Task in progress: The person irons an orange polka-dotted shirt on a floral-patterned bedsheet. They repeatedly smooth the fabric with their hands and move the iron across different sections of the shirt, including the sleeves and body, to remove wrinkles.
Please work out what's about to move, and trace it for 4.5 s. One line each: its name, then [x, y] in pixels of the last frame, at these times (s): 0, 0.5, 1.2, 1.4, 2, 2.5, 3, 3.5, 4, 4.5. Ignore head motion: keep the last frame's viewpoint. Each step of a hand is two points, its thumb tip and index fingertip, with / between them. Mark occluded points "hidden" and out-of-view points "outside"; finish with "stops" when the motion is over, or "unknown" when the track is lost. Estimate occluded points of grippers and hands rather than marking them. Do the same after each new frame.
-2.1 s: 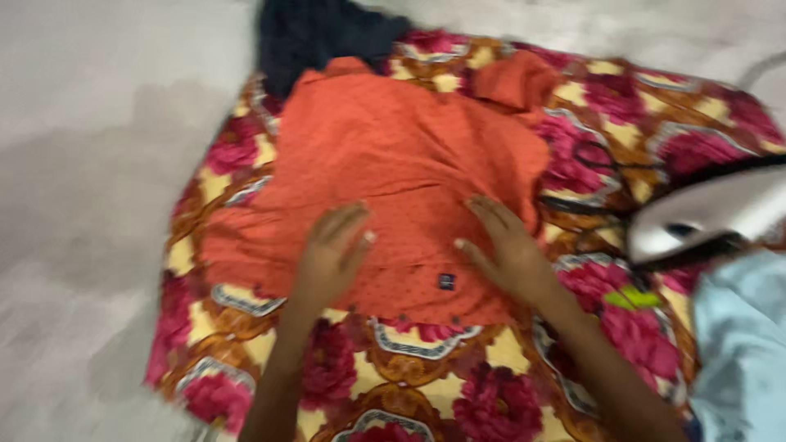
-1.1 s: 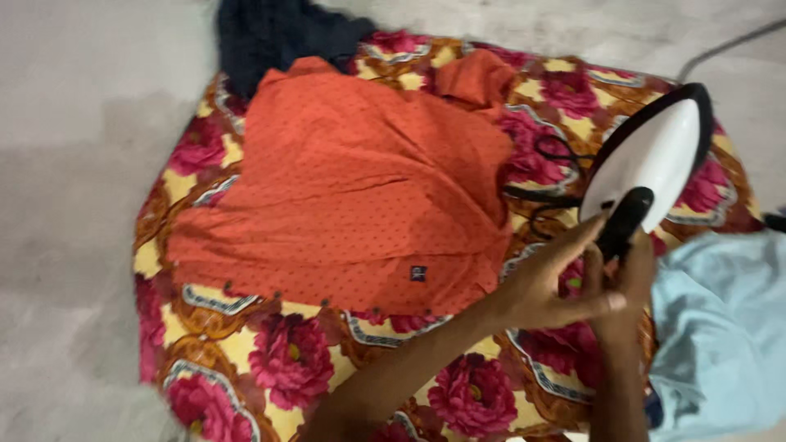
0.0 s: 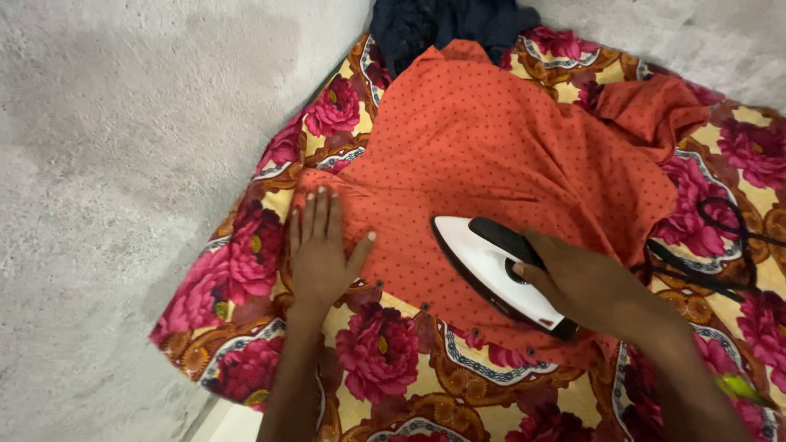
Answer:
white and black electric iron: [501, 273] [448, 236] [362, 223] [376, 228] [472, 251] [465, 243] [452, 230] [405, 202] [374, 195] [437, 246]
left hand: [371, 236]/[332, 192] [301, 207]/[275, 183] [288, 220]/[273, 184] [289, 218]/[277, 183] [314, 184]/[307, 153] [301, 179]/[301, 171] [295, 183]/[297, 174] [293, 182]/[295, 171] [311, 189]/[297, 174] [318, 187]/[302, 169]
right hand: [519, 269]/[520, 239] [443, 228]/[481, 210] [342, 210]/[377, 184] [356, 211]/[389, 186] [464, 225]/[508, 220] [459, 227]/[499, 216] [448, 212]/[491, 205] [392, 184]/[432, 170] [351, 170]/[393, 158] [420, 215]/[464, 217]

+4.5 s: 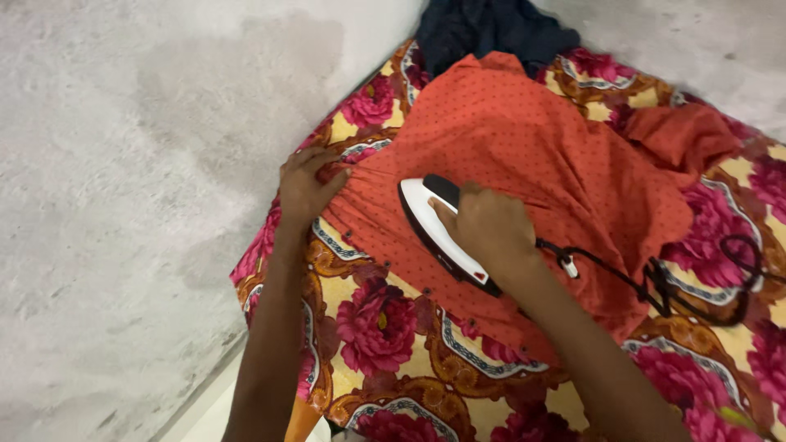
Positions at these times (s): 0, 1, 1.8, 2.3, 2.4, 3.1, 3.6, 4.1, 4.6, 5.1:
white and black electric iron: [447, 233] [520, 285] [549, 286] [517, 284] [509, 277] [413, 228] [388, 210] [483, 251] [556, 296] [766, 325]
left hand: [348, 174]/[335, 157] [431, 239]/[410, 183] [429, 236]/[406, 177] [358, 201]/[345, 179] [347, 198]/[336, 179] [320, 193]/[312, 174] [320, 197]/[314, 173] [329, 201]/[322, 178] [414, 222]/[404, 196] [689, 404]/[716, 336]
right hand: [435, 204]/[475, 211] [519, 259]/[559, 285] [548, 257]/[586, 285] [516, 285]/[553, 273] [506, 279]/[541, 263] [405, 223]/[441, 203] [370, 193]/[411, 184] [477, 217]/[516, 232] [559, 271]/[600, 296] [785, 358]/[784, 375]

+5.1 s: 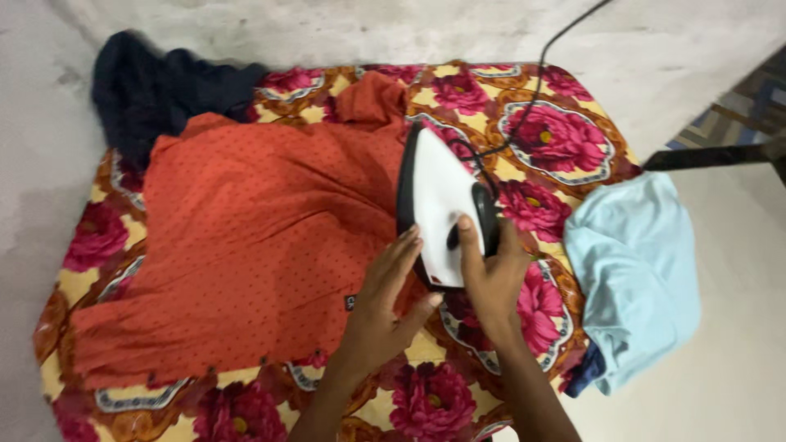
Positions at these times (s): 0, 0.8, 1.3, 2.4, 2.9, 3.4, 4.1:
white and black electric iron: [442, 209] [519, 235] [520, 242] [489, 259] stops
left hand: [437, 295]/[419, 239] [448, 301]/[438, 261] [448, 303]/[440, 269] [147, 367]/[132, 342] [115, 368]/[109, 343] [81, 358]/[79, 346] [95, 361]/[89, 350]
right hand: [462, 221]/[478, 228] [510, 262]/[524, 253] [501, 268]/[539, 263] [362, 279]/[351, 263] [364, 281]/[350, 268] [358, 257]/[350, 251] [345, 221]/[344, 214]

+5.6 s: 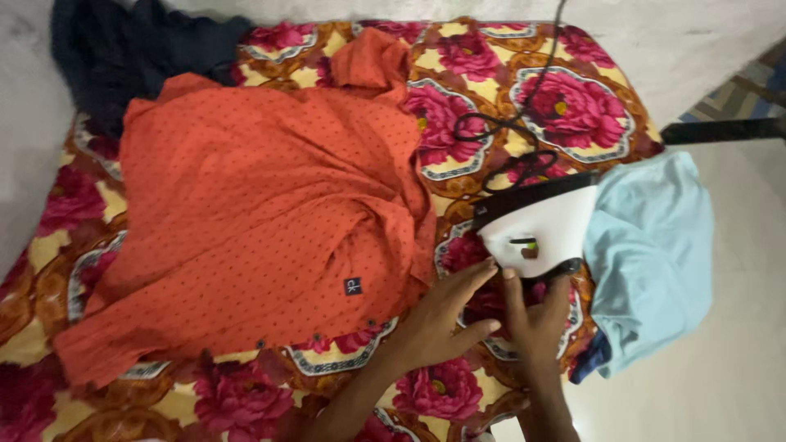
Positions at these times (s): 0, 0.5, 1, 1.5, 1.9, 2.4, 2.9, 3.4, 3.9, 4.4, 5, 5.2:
white and black electric iron: [538, 228] [485, 198] [269, 292] [174, 308] [145, 316] [286, 266] [362, 272] [450, 240] [501, 249] [563, 200] [610, 157] [590, 160]
left hand: [498, 325]/[492, 262] [282, 302]/[243, 265] [159, 330]/[97, 313] [146, 333]/[92, 314] [141, 335]/[89, 316] [147, 330]/[96, 312] [229, 304]/[192, 269] [466, 328]/[442, 248] [438, 316]/[424, 236] [483, 312]/[472, 238] [500, 317]/[498, 258] [500, 320]/[501, 261]
right hand: [513, 275]/[541, 255] [503, 247]/[519, 242] [270, 285]/[287, 247] [174, 301]/[205, 267] [135, 309]/[168, 272] [265, 244]/[299, 225] [357, 258]/[390, 241] [485, 253]/[487, 254] [559, 247]/[520, 260] [601, 225]/[576, 236] [571, 206]/[622, 193] [551, 209]/[599, 198]

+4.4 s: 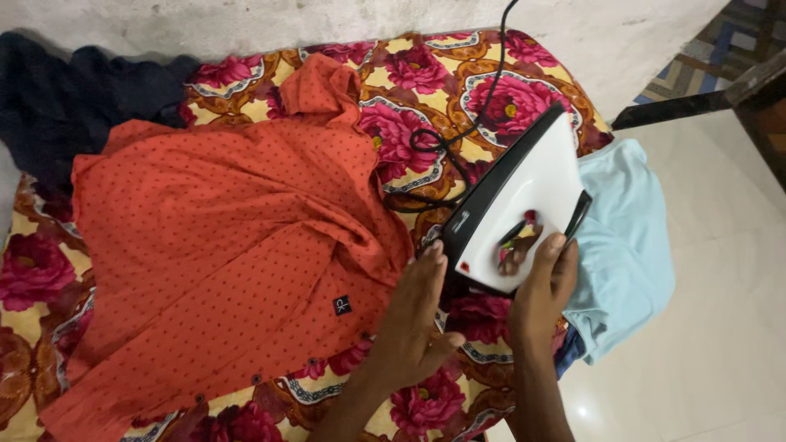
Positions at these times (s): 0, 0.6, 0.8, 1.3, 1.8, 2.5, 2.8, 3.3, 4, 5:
white and black electric iron: [521, 209] [559, 162] [541, 166] [541, 188] [502, 245] stops
orange polka-dotted shirt: [227, 255] [227, 255] [227, 255] [227, 255] [227, 255] [241, 263] [238, 259] [239, 260] [208, 270] [186, 258]
left hand: [458, 334]/[439, 260] [477, 332]/[468, 273] [478, 335]/[471, 276] [476, 330]/[471, 285] [397, 355]/[391, 304] [148, 343]/[98, 292] [142, 341]/[102, 290] [120, 366]/[115, 310] [14, 356]/[15, 338] outside
right hand: [558, 231]/[537, 244] [529, 214]/[574, 197] [512, 218]/[554, 203] [498, 233]/[524, 229] [449, 289]/[487, 275] [375, 276]/[359, 233] [387, 262]/[368, 236] [394, 277]/[378, 254] [399, 255]/[391, 238] [399, 191]/[390, 189]

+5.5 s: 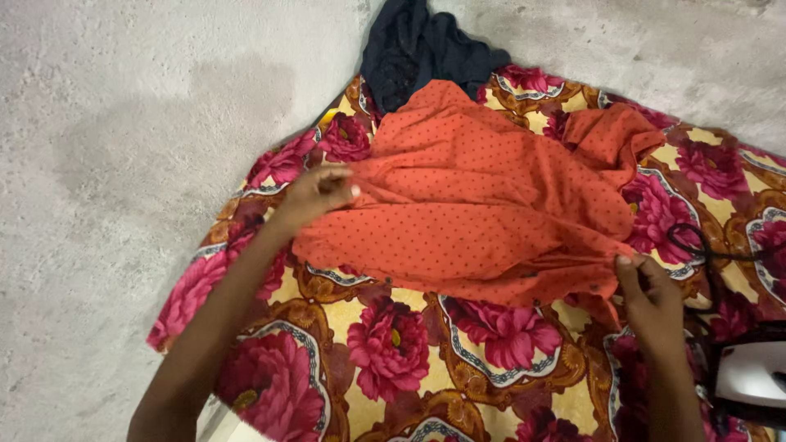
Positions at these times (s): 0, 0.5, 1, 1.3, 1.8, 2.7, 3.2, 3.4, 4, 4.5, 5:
orange polka-dotted shirt: [479, 206] [479, 213] [486, 207] [490, 205] [488, 202] [501, 189] [505, 194] [502, 193] [502, 190] [503, 190] [510, 189]
left hand: [354, 193]/[350, 176] [343, 250]/[328, 226] [319, 224]/[318, 216] [372, 264]/[369, 227] [364, 271]/[373, 259] [373, 260]/[376, 248] [362, 234]/[363, 226] [391, 262]/[389, 249] [398, 262]/[397, 253] [396, 268]/[398, 257] [388, 246]/[395, 235]
right hand: [624, 261]/[611, 268] [563, 345]/[573, 292] [643, 320]/[631, 283] [638, 312]/[628, 283] [634, 307]/[625, 288] [631, 290]/[630, 304] [644, 293]/[631, 290] [641, 290]/[631, 291] [641, 293]/[632, 313] stops

